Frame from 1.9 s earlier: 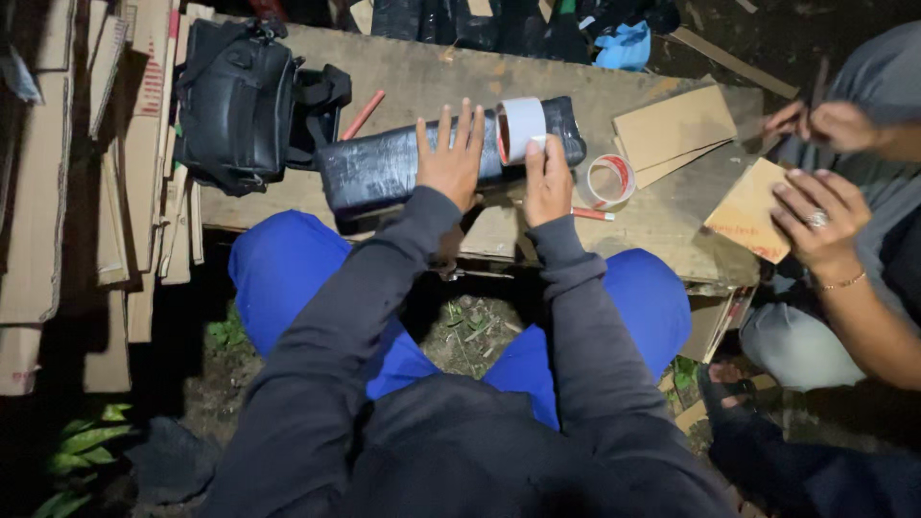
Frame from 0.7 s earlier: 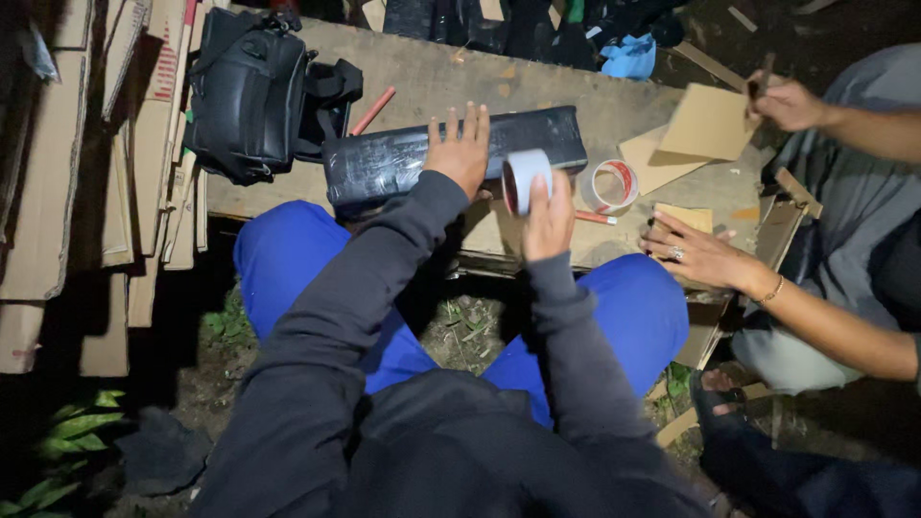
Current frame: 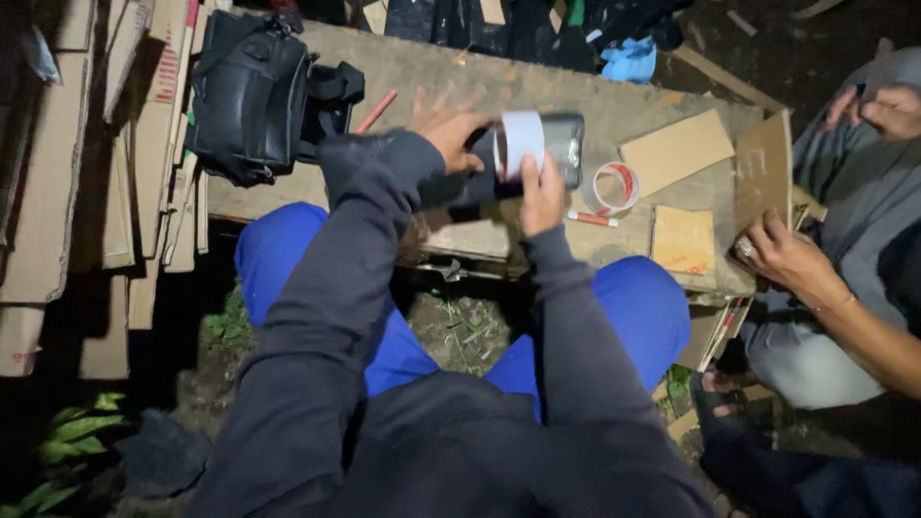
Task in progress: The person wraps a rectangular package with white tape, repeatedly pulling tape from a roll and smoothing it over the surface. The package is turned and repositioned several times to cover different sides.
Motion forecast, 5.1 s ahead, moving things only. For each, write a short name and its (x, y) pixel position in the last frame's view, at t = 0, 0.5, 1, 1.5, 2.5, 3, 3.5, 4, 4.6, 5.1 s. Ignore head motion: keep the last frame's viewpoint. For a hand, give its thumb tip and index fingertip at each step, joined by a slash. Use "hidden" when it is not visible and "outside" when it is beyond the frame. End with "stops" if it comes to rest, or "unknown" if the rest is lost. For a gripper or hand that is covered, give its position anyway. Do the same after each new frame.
black plastic-wrapped package: (449, 158) (455, 137) (465, 180) (450, 199) (437, 188) stops
white tape roll: (520, 144) (524, 184) (524, 242) (516, 260) (526, 274) (517, 278) (506, 271) (498, 227) (497, 263) (504, 265)
red-handled knife: (591, 219) (591, 219) (591, 219) (591, 219) (591, 219) hidden hidden hidden (571, 247) (519, 223)
left hand: (476, 192)/(492, 109) (481, 186)/(481, 95) (488, 224)/(487, 130) (551, 209)/(528, 145) (531, 297)/(516, 243) (525, 265)/(534, 246) (512, 269)/(501, 187) (507, 206)/(490, 158) (512, 270)/(478, 212) (514, 270)/(500, 241)
right hand: (529, 158)/(521, 151) (533, 185)/(530, 192) (534, 230)/(531, 236) (527, 253)/(523, 254) (555, 289)/(541, 271) (598, 215)/(597, 203) (578, 224)/(581, 222) (586, 325)/(592, 305) (592, 265)/(591, 253) (559, 243)/(524, 218)

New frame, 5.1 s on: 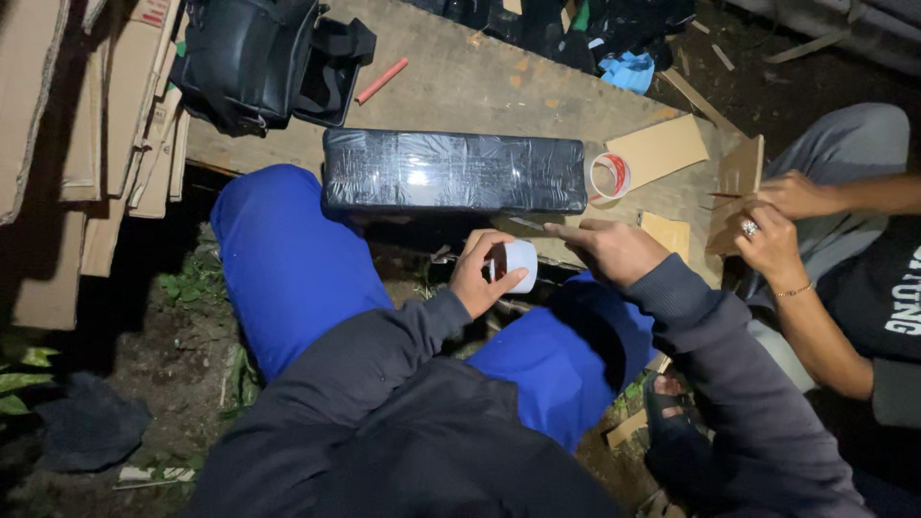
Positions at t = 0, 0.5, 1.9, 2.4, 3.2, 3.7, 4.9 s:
black plastic-wrapped package: (453, 173) (453, 173) (453, 173) (455, 175) (458, 173) (458, 167) (426, 170)
white tape roll: (512, 266) (516, 268) (515, 263) (485, 344) (353, 204) (345, 183) (531, 226)
red-handled knife: (541, 227) (531, 225) hidden hidden (623, 238) stops
left hand: (523, 273)/(511, 242) (526, 274)/(507, 243) (524, 272)/(517, 240) (491, 355)/(502, 324) (340, 172)/(353, 163) (331, 151)/(335, 132) (532, 119)/(518, 105)
right hand: (575, 251)/(543, 223) (576, 241)/(536, 216) (540, 237)/(535, 223) (505, 225)/(528, 190) (600, 209)/(606, 186) (540, 181)/(569, 159) (546, 221)/(534, 226)

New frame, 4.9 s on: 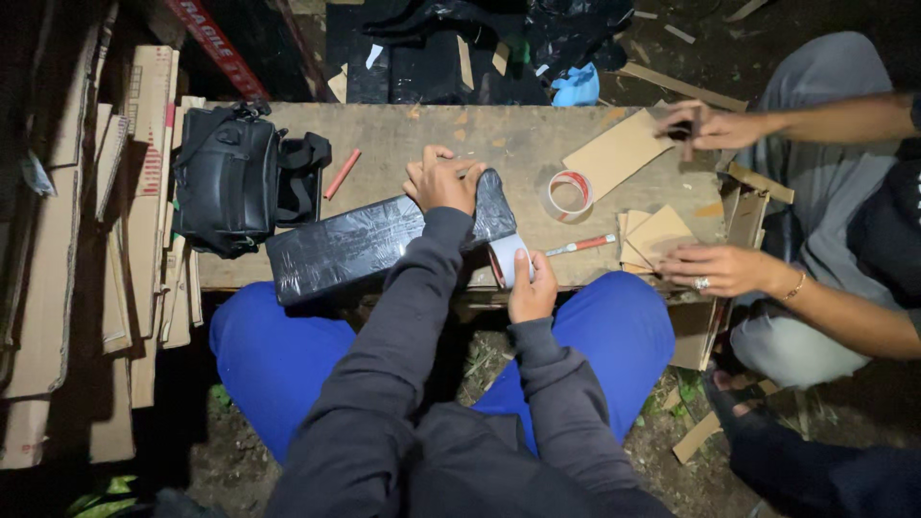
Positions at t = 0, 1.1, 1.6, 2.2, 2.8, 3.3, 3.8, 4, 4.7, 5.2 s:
black plastic-wrapped package: (389, 242) (402, 230) (395, 224) (401, 213) (396, 255) (404, 229) (416, 234) (402, 251) (414, 212) (415, 203)
white tape roll: (509, 260) (524, 205) (519, 191) (522, 262) (521, 256) (522, 274) (532, 274) (524, 255) (534, 256) (526, 261)
left hand: (480, 164)/(464, 156) (480, 266)/(489, 182) (464, 261)/(486, 165) (449, 242)/(492, 153) (455, 258)/(486, 194) (478, 232)/(483, 183) (437, 270)/(468, 187) (432, 272)/(462, 216) (493, 243)/(485, 157) (581, 186)/(551, 143)
right hand: (522, 252)/(514, 259) (533, 219)/(526, 215) (532, 214)/(525, 211) (535, 254)/(531, 242) (528, 261)/(525, 245) (538, 273)/(532, 277) (554, 276)/(541, 273) (542, 270)/(538, 249) (547, 250)/(538, 254) (543, 246)/(540, 254)

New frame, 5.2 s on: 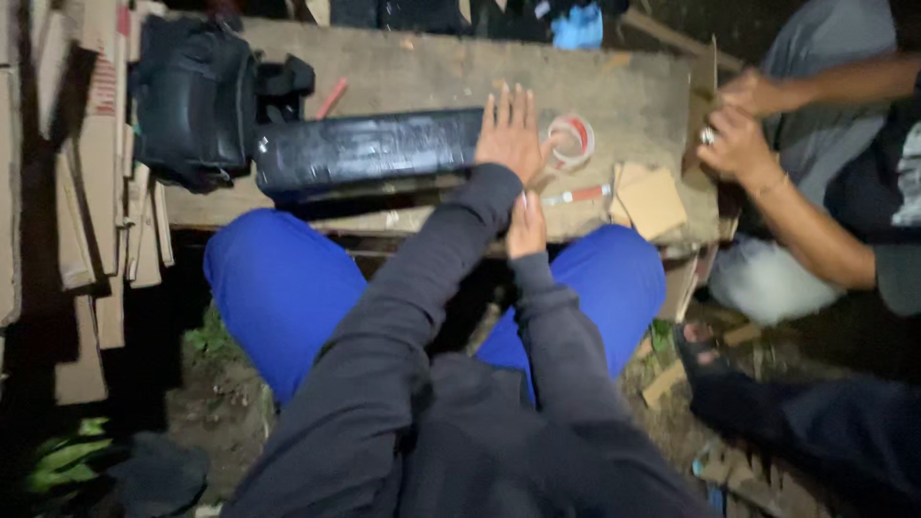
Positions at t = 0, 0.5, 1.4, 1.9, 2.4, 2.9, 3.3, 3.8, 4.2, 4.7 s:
black plastic-wrapped package: (391, 152) (382, 171) (384, 176) stops
white tape roll: (502, 216) (495, 222) (506, 226) (502, 239) (512, 266) (506, 265) (506, 255) (523, 268) (488, 335) (448, 362)
red-handled knife: (578, 196) (578, 196) (578, 196) (578, 196) (578, 196) (544, 212) (511, 198) (504, 218) hidden hidden
left hand: (560, 142)/(532, 97) (409, 207)/(441, 126) (458, 220)/(461, 123) (524, 153)/(507, 100) (510, 246)/(496, 212) (510, 251)/(496, 234) (506, 249)/(504, 229) (520, 253)/(523, 239) (508, 331)/(501, 317) (462, 349)/(451, 340)
right hand: (519, 204)/(516, 213) (504, 219)/(500, 215) (518, 221)/(510, 224) (511, 225)/(506, 235) (516, 297)/(519, 260) (571, 214)/(567, 199) (557, 218)/(553, 203) (539, 227)/(534, 217) (487, 209)/(510, 173) (496, 219)/(510, 173)

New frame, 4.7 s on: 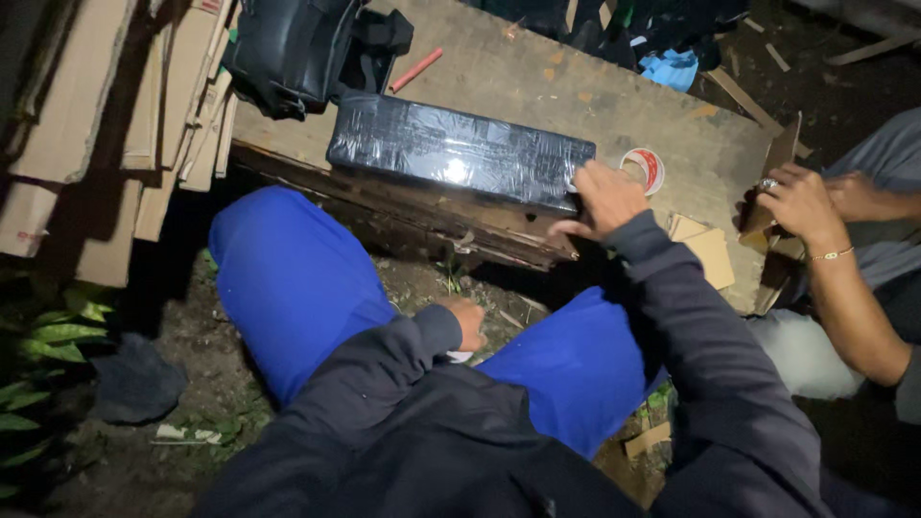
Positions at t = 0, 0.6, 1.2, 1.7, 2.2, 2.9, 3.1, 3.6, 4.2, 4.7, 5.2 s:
black plastic-wrapped package: (460, 154) (452, 160) (472, 176) (490, 196) (499, 195) (544, 201) (535, 191) (555, 130) (537, 135) (581, 150) (583, 160)
white tape roll: (460, 350) (467, 338) (502, 36) (477, 80) stops
left hand: (481, 342)/(471, 329) (487, 341)/(488, 316) (519, 37)/outside (455, 47)/outside (290, 157)/(318, 131) (446, 329)/(489, 263) (473, 325)/(484, 244) (430, 356)/(433, 283) (452, 324)/(474, 318) (527, 235)/(500, 177) (517, 190)/(529, 187)
right hand: (556, 226)/(586, 186) (611, 182)/(640, 152) (576, 180)/(597, 162) (588, 214)/(604, 200) (717, 229)/(681, 173) (710, 119)/(618, 81) (579, 229)/(549, 206) (548, 160)/(625, 117) (522, 168)/(588, 135) (569, 170)/(580, 174) (538, 186)/(638, 145)

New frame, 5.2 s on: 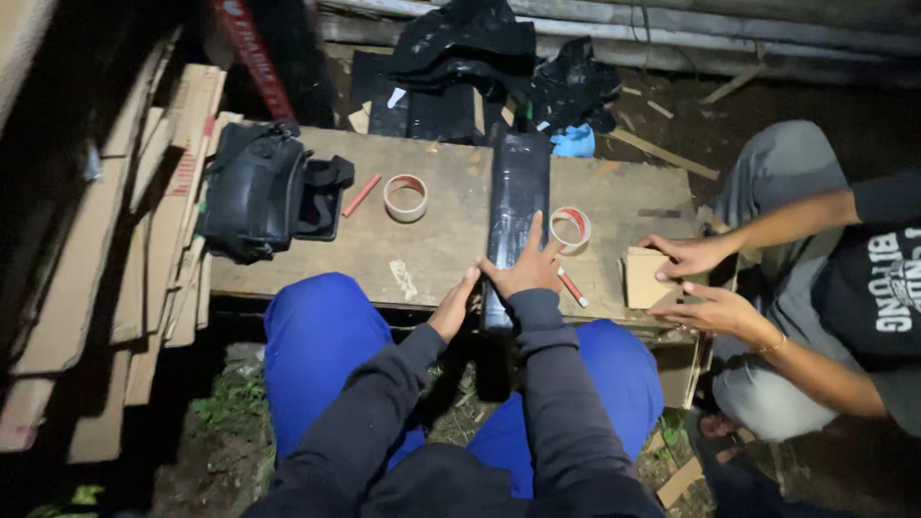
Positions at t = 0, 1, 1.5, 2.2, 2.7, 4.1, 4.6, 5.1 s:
black plastic-wrapped package: (517, 230) (349, 297) (332, 302) (348, 264) (403, 242) (388, 263) stops
left hand: (471, 269)/(484, 264) (328, 313)/(376, 284) (161, 324)/(220, 302) (350, 266)/(276, 232) (391, 245)/(388, 231) (452, 282)/(459, 257) unknown
right hand: (481, 260)/(549, 208) (454, 384)/(464, 283) (474, 327)/(458, 242) (376, 258)/(389, 190) (517, 263)/(533, 229) (588, 277)/(597, 279) (578, 332)/(602, 312) (583, 252)/(588, 244)

